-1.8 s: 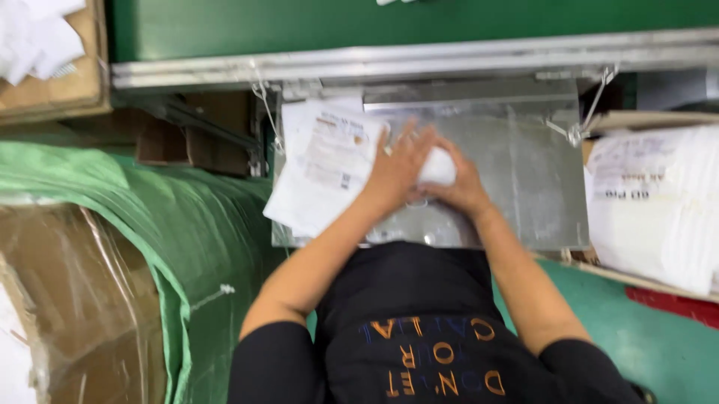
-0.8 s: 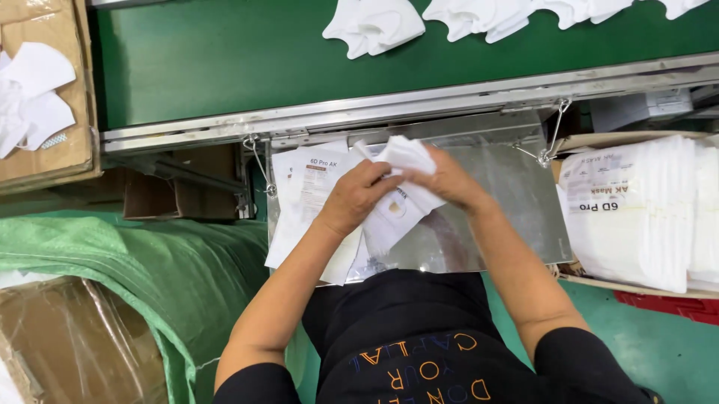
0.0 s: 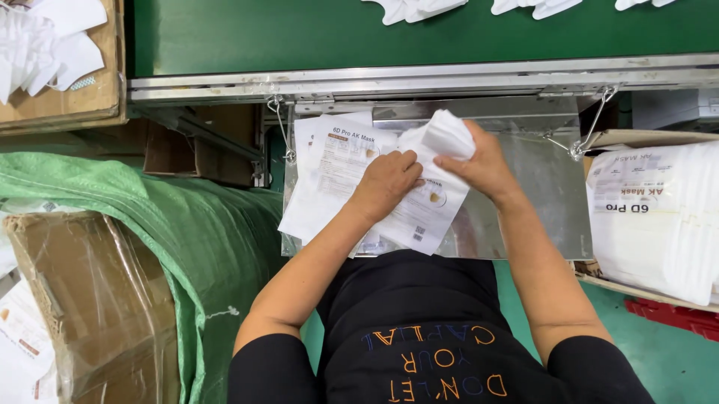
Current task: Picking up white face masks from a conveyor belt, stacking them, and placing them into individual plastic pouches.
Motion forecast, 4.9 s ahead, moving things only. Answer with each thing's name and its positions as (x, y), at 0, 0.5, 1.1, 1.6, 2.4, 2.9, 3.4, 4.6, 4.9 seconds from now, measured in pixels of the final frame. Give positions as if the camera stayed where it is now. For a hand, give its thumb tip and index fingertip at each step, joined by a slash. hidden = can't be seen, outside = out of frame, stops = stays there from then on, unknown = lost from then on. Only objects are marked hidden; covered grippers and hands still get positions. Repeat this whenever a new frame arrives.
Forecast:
stack of white face masks: (442, 138) (507, 206) (435, 101) (438, 136) (440, 136) (429, 185) hidden hidden hidden
printed plastic mask pouch: (425, 204) (400, 168) (402, 160) (399, 192) (459, 193) (424, 235) (447, 217) (558, 133) (558, 133)
stack of white face masks: hidden hidden hidden hidden (523, 3) (523, 3) (523, 3) (523, 3) (354, 6)
left hand: (422, 182)/(417, 171) (407, 154)/(408, 148) (414, 174)/(410, 167) (407, 189)/(409, 176) (422, 167)/(415, 127) (432, 209)/(417, 183) (450, 191)/(446, 181) (408, 105)/(403, 90) outside
right hand: (439, 157)/(449, 127) (478, 152)/(473, 129) (446, 117)/(441, 88) (435, 144)/(426, 120) (460, 172)/(453, 126) (453, 215)/(447, 199) (463, 207)/(454, 195) (543, 49)/outside outside

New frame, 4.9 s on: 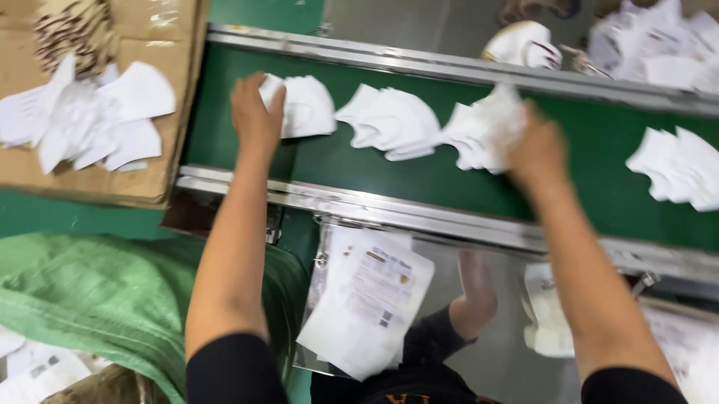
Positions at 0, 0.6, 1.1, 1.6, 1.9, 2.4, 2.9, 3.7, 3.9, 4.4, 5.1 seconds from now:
stack of white face masks: (393, 121) (366, 105) (476, 140) (463, 153) (449, 166) (450, 175) (463, 188) (461, 287) (457, 295) (491, 270) (468, 258)
printed plastic mask pouch: (373, 301) (373, 301) (373, 301) (373, 301) (373, 301) (373, 301) (373, 301) (373, 301) (373, 301) (384, 300) (448, 329)
left hand: (286, 92)/(268, 82) (320, 112)/(307, 108) (452, 166)/(456, 103) (453, 190)/(458, 117) (449, 187)/(444, 112) (445, 180)/(434, 119) (365, 199)/(357, 183) (443, 299)/(465, 259) (444, 309)/(468, 271) (391, 245)/(392, 240) (442, 292)/(439, 285)
right hand: (507, 127)/(526, 108) (398, 113)/(406, 87) (475, 173)/(533, 100) (459, 189)/(480, 120) (441, 183)/(466, 123) (456, 159)/(470, 132) (485, 182)/(479, 169) (440, 307)/(470, 261) (435, 314)/(463, 269) (492, 281)/(497, 256) (464, 271)/(469, 242)

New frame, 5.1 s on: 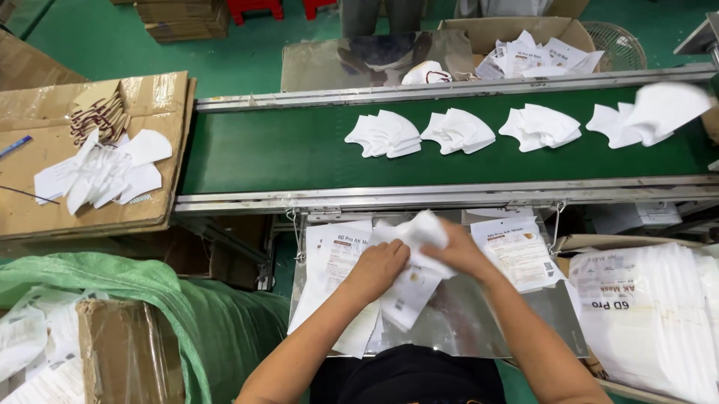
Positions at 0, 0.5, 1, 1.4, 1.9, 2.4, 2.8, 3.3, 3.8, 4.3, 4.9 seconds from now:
stack of white face masks: (425, 236) (450, 233) (413, 200) (416, 220) (416, 239) hidden hidden hidden hidden hidden hidden
printed plastic mask pouch: (410, 281) (395, 260) (407, 243) (400, 264) (406, 275) (420, 293) (406, 277) (462, 284) stops
stack of white face masks: (458, 131) (458, 131) (458, 131) (458, 131) (458, 131) (458, 131) (458, 131) (458, 131) (370, 91) (308, 113) (320, 110)
left hand: (406, 263)/(402, 256) (402, 256)/(410, 241) (413, 248)/(417, 241) (412, 242)/(399, 207) (414, 259)/(404, 229) (413, 261)/(411, 252) (405, 247)/(403, 241) (326, 183)/(321, 172) (281, 129)/(253, 135) (303, 143)/(282, 144) (352, 158)/(341, 131)
right hand: (423, 246)/(424, 224) (458, 243)/(442, 228) (418, 221)/(412, 196) (437, 241)/(416, 210) (435, 265)/(426, 252) (429, 276)/(420, 269) (413, 260)/(413, 252) (515, 201)/(539, 176) (467, 130)/(480, 132) (332, 153)/(355, 127) (366, 170)/(377, 114)

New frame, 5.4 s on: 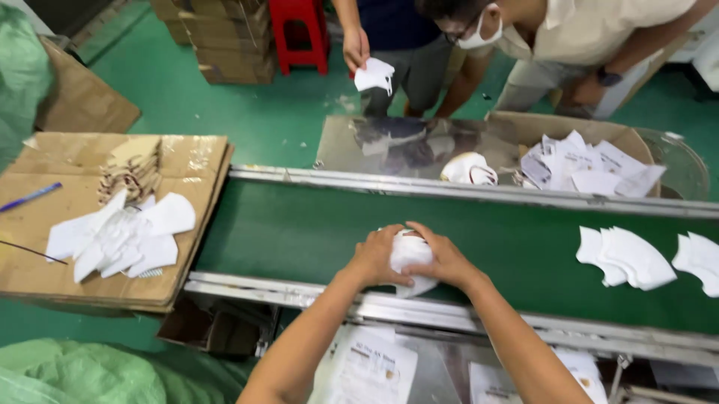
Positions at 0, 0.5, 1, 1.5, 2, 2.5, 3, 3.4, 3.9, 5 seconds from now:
stack of white face masks: (411, 258) (412, 280) (442, 299) (437, 370) (421, 244) (433, 330) outside outside outside hidden
printed plastic mask pouch: (371, 373) (371, 373) (371, 373) (371, 373) (371, 373) (366, 392) (439, 385) (431, 386) (439, 372) (455, 396)
left hand: (413, 277)/(405, 227) (415, 276)/(409, 238) (371, 267)/(351, 238) (445, 311)/(440, 252) (421, 270)/(432, 223) (379, 335)/(378, 323) (424, 372)/(434, 361) (427, 377)/(423, 365) (435, 373)/(448, 357) (443, 367)/(427, 310)
right hand: (407, 274)/(413, 224) (405, 271)/(415, 236) (441, 233)/(450, 223) (441, 288)/(444, 249) (418, 273)/(431, 235) (465, 290)/(466, 268) (456, 349)/(455, 318) (449, 336)/(451, 307) (516, 328)/(503, 303) (471, 367)/(448, 323)

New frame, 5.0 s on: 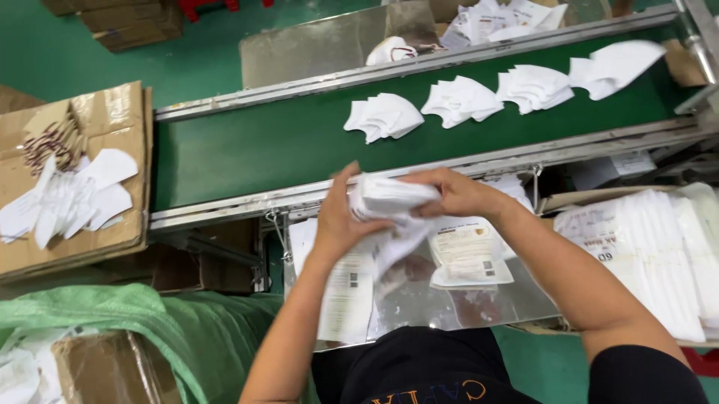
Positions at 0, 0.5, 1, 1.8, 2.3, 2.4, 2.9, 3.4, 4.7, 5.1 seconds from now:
printed plastic mask pouch: (467, 254) (467, 254) (467, 254) (467, 254) (469, 229) (465, 228) hidden hidden hidden hidden
stack of white face masks: (393, 199) (393, 219) hidden hidden hidden hidden hidden hidden hidden hidden
printed plastic mask pouch: (393, 233) (395, 246) (398, 269) (404, 260) (422, 224) (428, 215) (427, 228) stops
stack of white face masks: (494, 95) (494, 95) (494, 95) (494, 95) (494, 95) (494, 95) (405, 102) (355, 114) (375, 124) (366, 138)
left hand: (391, 223)/(368, 180) (394, 242)/(381, 216) (382, 236)/(378, 229) (389, 240)/(385, 239) (389, 199)/(392, 198) (395, 200)/(392, 200) (351, 209)/(349, 198) (323, 131)/(282, 128) (377, 171)/(376, 122) (374, 163)/(354, 134)
right hand: (417, 219)/(394, 191) (415, 247)/(403, 233) (407, 245)/(400, 239) (405, 262)/(407, 255) (472, 252)/(491, 238) (476, 236)/(484, 223) (496, 98)/(506, 79) (384, 134)/(404, 105) (367, 163)/(379, 113) (353, 139)/(360, 127)

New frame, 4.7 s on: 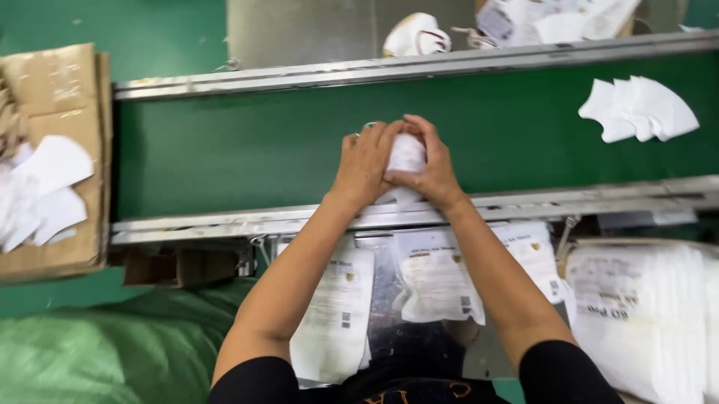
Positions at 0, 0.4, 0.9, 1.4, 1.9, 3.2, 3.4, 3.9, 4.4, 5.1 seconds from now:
stack of white face masks: (404, 160) (381, 175) (379, 161) (429, 138) (405, 143) (434, 214) (446, 213) (405, 200) (461, 228) (411, 203)
printed plastic mask pouch: (335, 312) (335, 312) (335, 312) (335, 312) (335, 312) (345, 297) (356, 284) (403, 296) (410, 285) (379, 274)
left hand: (392, 186)/(396, 130) (391, 181)/(369, 144) (374, 178)/(371, 120) (337, 143)/(317, 114) (405, 169)/(399, 103) (342, 244)/(343, 238) (356, 250)/(361, 241) (391, 252)/(390, 241) (408, 270)/(412, 262) (411, 265)/(417, 256)
right hand: (383, 183)/(401, 122) (368, 155)/(377, 136) (368, 175)/(376, 126) (432, 106)/(432, 102) (397, 146)/(400, 118) (450, 210)/(459, 173) (452, 207)/(457, 173) (411, 219)/(409, 189) (462, 232)/(448, 202) (427, 238)/(414, 195)

